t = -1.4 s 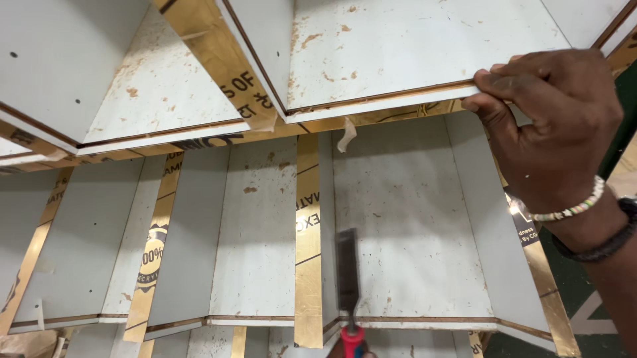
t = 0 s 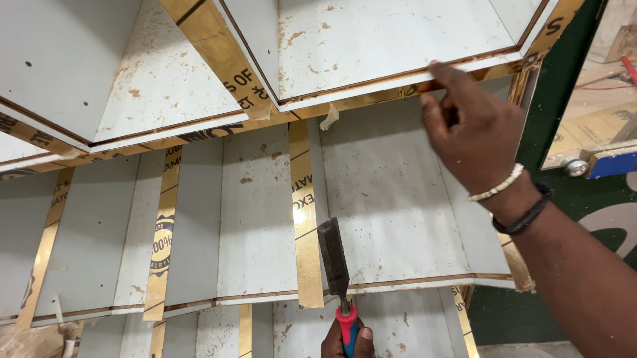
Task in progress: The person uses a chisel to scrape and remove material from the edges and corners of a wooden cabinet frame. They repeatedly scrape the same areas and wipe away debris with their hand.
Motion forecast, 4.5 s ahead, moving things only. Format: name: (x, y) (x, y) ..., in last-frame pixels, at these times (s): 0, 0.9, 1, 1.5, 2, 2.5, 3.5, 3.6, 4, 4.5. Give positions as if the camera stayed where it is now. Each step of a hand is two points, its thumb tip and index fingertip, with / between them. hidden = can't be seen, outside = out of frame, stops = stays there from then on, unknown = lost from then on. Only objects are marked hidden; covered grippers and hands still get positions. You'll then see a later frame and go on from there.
chisel with red and blue handle: (342, 293) (318, 289) (317, 290) (319, 292) (333, 300) (338, 307) outside outside outside outside
left hand: (365, 325)/(360, 328) (343, 318)/(345, 324) (342, 319)/(344, 326) (349, 327)/(349, 327) (358, 331)/(359, 335) (360, 345)/(359, 357) (329, 275)/(284, 246) (326, 275)/(286, 250) (324, 289)/(296, 267) (324, 289)/(298, 268)
right hand: (422, 94)/(432, 69) (374, 101)/(386, 94) (353, 105)/(366, 96) (326, 117)/(338, 117) (450, 118)/(447, 83) (488, 121)/(487, 101) outside outside outside outside

